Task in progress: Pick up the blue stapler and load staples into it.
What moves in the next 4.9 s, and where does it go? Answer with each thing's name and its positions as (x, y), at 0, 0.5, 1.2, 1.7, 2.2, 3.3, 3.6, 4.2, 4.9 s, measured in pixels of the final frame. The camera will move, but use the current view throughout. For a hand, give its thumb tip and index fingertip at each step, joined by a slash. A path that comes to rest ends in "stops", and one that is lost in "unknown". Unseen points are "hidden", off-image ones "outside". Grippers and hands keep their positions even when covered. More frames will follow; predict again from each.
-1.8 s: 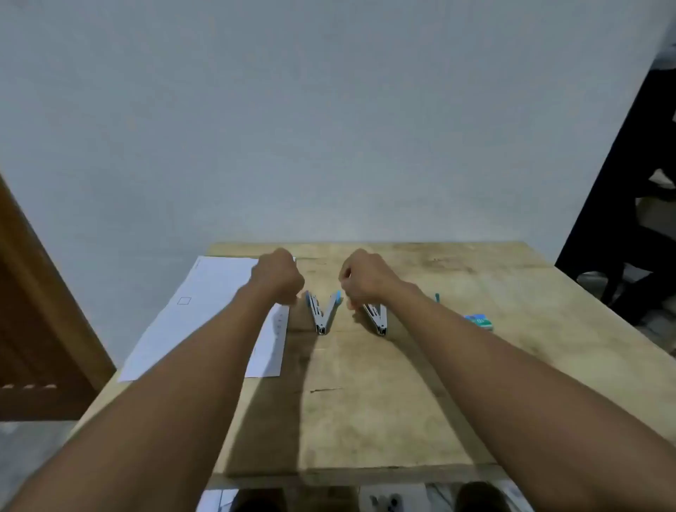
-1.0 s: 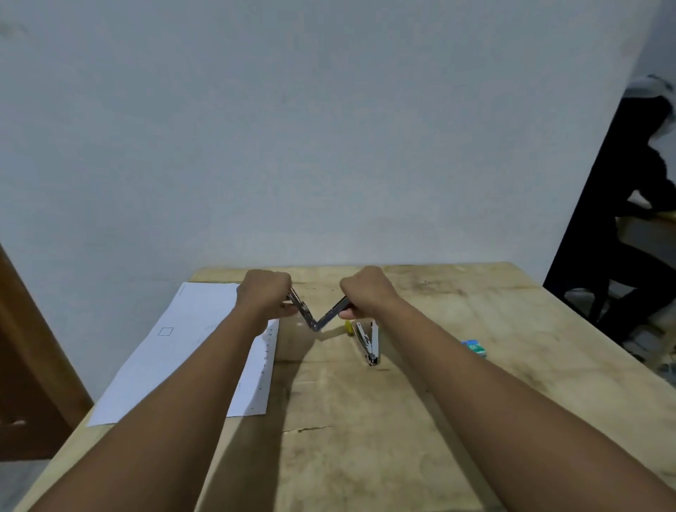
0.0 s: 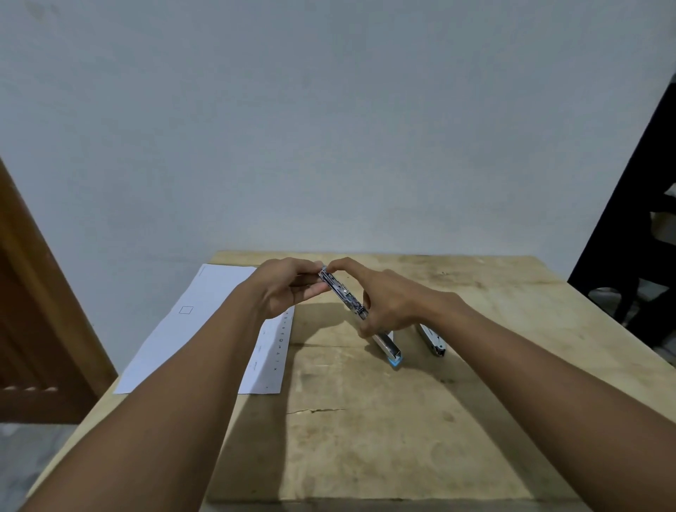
blue stapler: (361, 315) (337, 288) (336, 262) (346, 263) (348, 257) (343, 262) (389, 249) (438, 271) (363, 352)
left hand: (323, 270)/(326, 272) (318, 276)/(317, 275) (332, 262)/(337, 266) (335, 262)/(342, 265) (338, 257)/(346, 259) (337, 286)/(347, 268) (388, 321)/(394, 302) (415, 283)/(424, 287) (386, 310)/(392, 304)
right hand: (364, 329)/(328, 270) (349, 294)/(345, 275) (358, 271)/(363, 267) (362, 277)/(363, 267) (360, 272)/(369, 260) (365, 267)/(363, 266) (405, 251)/(402, 250) (441, 264)/(435, 265) (410, 381)/(402, 367)

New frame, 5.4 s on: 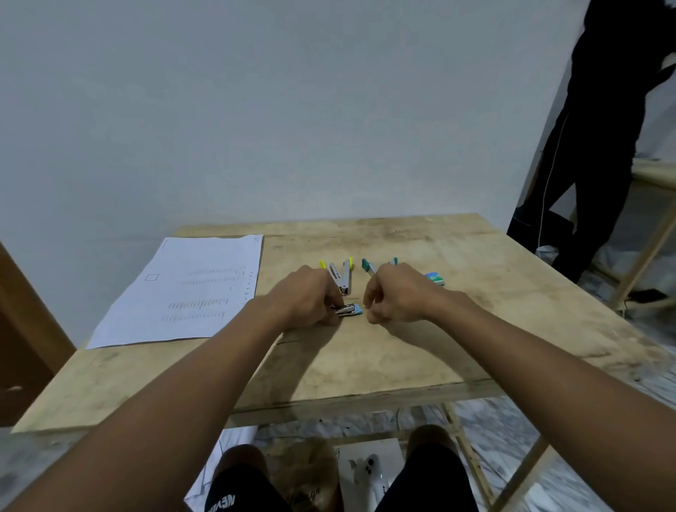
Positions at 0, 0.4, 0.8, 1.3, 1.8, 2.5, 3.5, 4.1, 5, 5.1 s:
blue stapler: (342, 310) (360, 315) (353, 301) stops
blue-green staple box: (434, 279) (428, 279) (422, 280) (444, 294) (447, 295) (449, 296) (441, 296) (437, 296) (443, 295) (443, 295)
strip of staples: hidden hidden hidden hidden hidden hidden hidden (419, 279) (393, 270) (385, 274)
left hand: (337, 319)/(343, 303) (353, 322)/(357, 302) (379, 295)/(373, 276) (445, 299)/(434, 290) (433, 302)/(431, 286) (434, 292)/(427, 288) (411, 275)/(406, 288) (409, 276)/(414, 283) (386, 275)/(385, 267) (368, 265)/(365, 254)
right hand: (373, 314)/(368, 307) (418, 336)/(415, 328) (432, 276)/(421, 270) (452, 292)/(446, 292) (451, 292)/(452, 293) (451, 294)/(453, 294) (450, 292)/(452, 294) (439, 295)/(441, 294) (399, 274)/(400, 274) (393, 277)/(393, 277)

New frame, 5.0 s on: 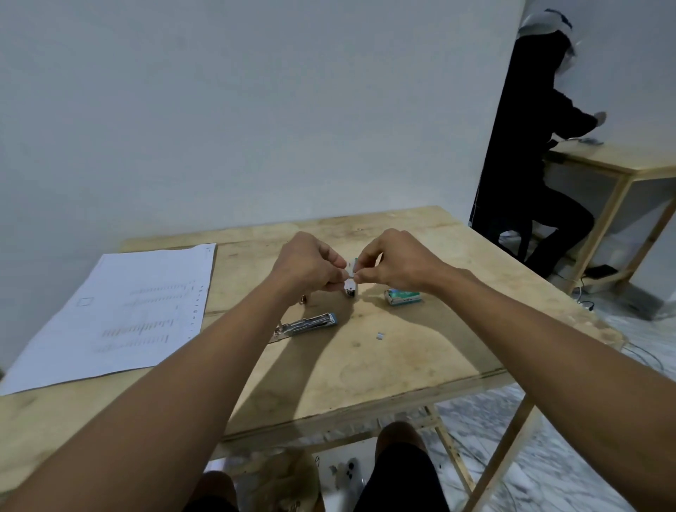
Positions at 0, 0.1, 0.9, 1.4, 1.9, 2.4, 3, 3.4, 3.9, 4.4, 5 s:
blue stapler: (296, 327) (296, 327) (298, 330) (297, 331) (297, 331) (299, 329) (296, 329) (291, 330) (288, 330) (287, 329) (276, 327)
strip of staples: (350, 273) (341, 279) (294, 322) (292, 325) (288, 328) (291, 325) (295, 322) (291, 324) hidden hidden hidden
left hand: (342, 279)/(341, 271) (322, 271)/(319, 259) (287, 335)/(281, 323) (283, 335)/(279, 322) (282, 336)/(279, 321) (285, 334)/(281, 327) (286, 330)/(285, 324) (275, 330)/(281, 331) (275, 334)/(270, 333) (273, 339)/(271, 324) (273, 314)/(258, 277)
right hand: (356, 277)/(357, 276) (350, 281)/(350, 281) (306, 318)/(305, 320) (301, 322)/(301, 320) (304, 313)/(282, 324) (296, 308)/(291, 310) (302, 311)/(304, 320) (300, 319)/(297, 322) (306, 327)/(293, 323) (309, 326)/(290, 311) (312, 325)/(309, 329)

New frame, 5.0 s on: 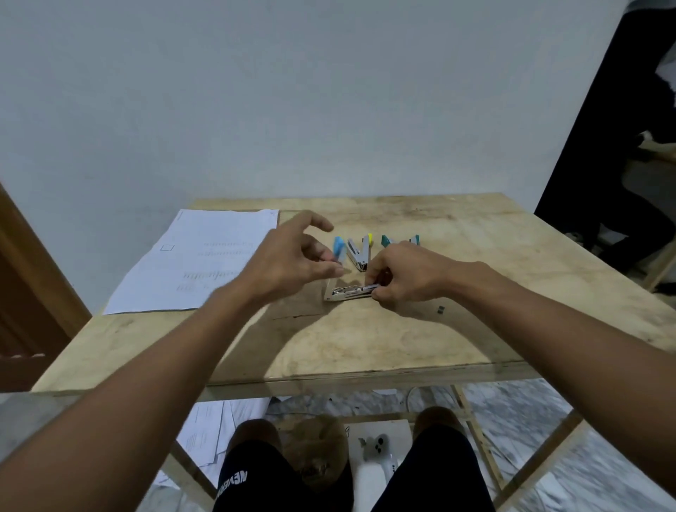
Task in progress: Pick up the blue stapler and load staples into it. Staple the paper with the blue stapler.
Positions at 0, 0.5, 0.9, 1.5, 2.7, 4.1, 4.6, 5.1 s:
blue stapler: (344, 286) (368, 284) (365, 281) (335, 247) (272, 214) (308, 186) (278, 204) (280, 201)
white sheet of paper: (204, 261) (204, 261) (204, 261) (204, 261) (205, 258) (213, 197) (181, 194) (190, 207)
left hand: (345, 272)/(334, 236) (359, 287)/(363, 281) (360, 282)/(361, 258) (332, 238)/(318, 238) (163, 246)/(153, 250) (125, 192)/(165, 207) (205, 207)/(199, 211) (221, 218)/(223, 230)
right hand: (375, 290)/(372, 295) (375, 296)/(373, 276) (375, 288)/(378, 282) (347, 276)/(340, 256) (270, 236)/(269, 233) (273, 189)/(281, 182) (246, 222)/(257, 217) (253, 218)/(263, 210)

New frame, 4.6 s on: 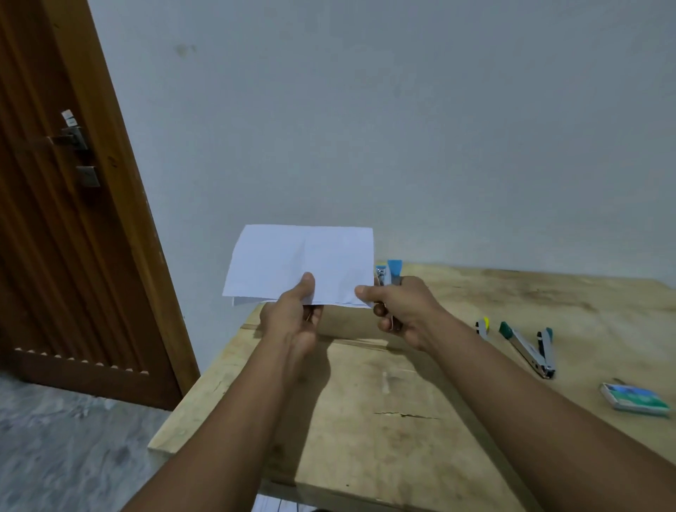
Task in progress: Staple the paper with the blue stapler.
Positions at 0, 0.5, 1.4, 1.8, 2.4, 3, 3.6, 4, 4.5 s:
blue stapler: (389, 279) (392, 276) (374, 311) (366, 307) (366, 305) (369, 308) (375, 312) (395, 299) (362, 307)
white sheet of paper: (303, 265) (309, 278) (277, 246) (277, 247) (276, 240) (286, 229) (294, 239) (286, 254) (303, 311)
left hand: (319, 276)/(312, 278) (333, 288)/(331, 298) (318, 270)/(305, 280) (320, 273)/(309, 289) (320, 275)/(306, 285) (318, 276)/(300, 302) (328, 278)/(300, 310) (321, 288)/(309, 302) (260, 326)/(257, 327)
right hand: (355, 294)/(365, 289) (362, 290)/(372, 283) (369, 295)/(348, 309) (359, 288)/(343, 305) (356, 269)/(341, 299) (347, 275)/(351, 300) (345, 282)/(354, 293) (352, 287)/(361, 292) (359, 326)/(366, 321)

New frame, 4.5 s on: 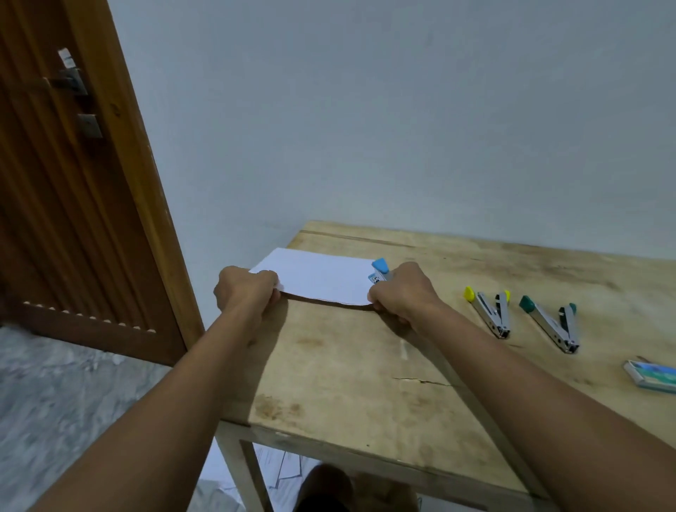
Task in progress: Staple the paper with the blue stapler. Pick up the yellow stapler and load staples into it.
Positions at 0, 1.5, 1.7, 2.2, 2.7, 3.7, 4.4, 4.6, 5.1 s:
blue stapler: (380, 274) (410, 297) (410, 296) (413, 297) (413, 297) hidden hidden hidden hidden
yellow stapler: (491, 312) (491, 312) (491, 312) (491, 312) (513, 305) (560, 329) (558, 332) (562, 336) (570, 340)
left hand: (274, 289)/(271, 290) (412, 302)/(405, 310) (411, 303)/(403, 314) (491, 305)/(468, 294) (482, 286)/(478, 303) (465, 264)/(476, 265) (464, 265)/(475, 266) (466, 266)/(477, 267) (474, 274)/(484, 274)
right hand: (375, 293)/(382, 289) (406, 293)/(419, 293) (405, 290)/(424, 290) (514, 285)/(519, 283) (493, 279)/(496, 279) (510, 346)/(479, 262) (509, 350)/(482, 273) (511, 350)/(487, 275) (500, 338)/(493, 277)

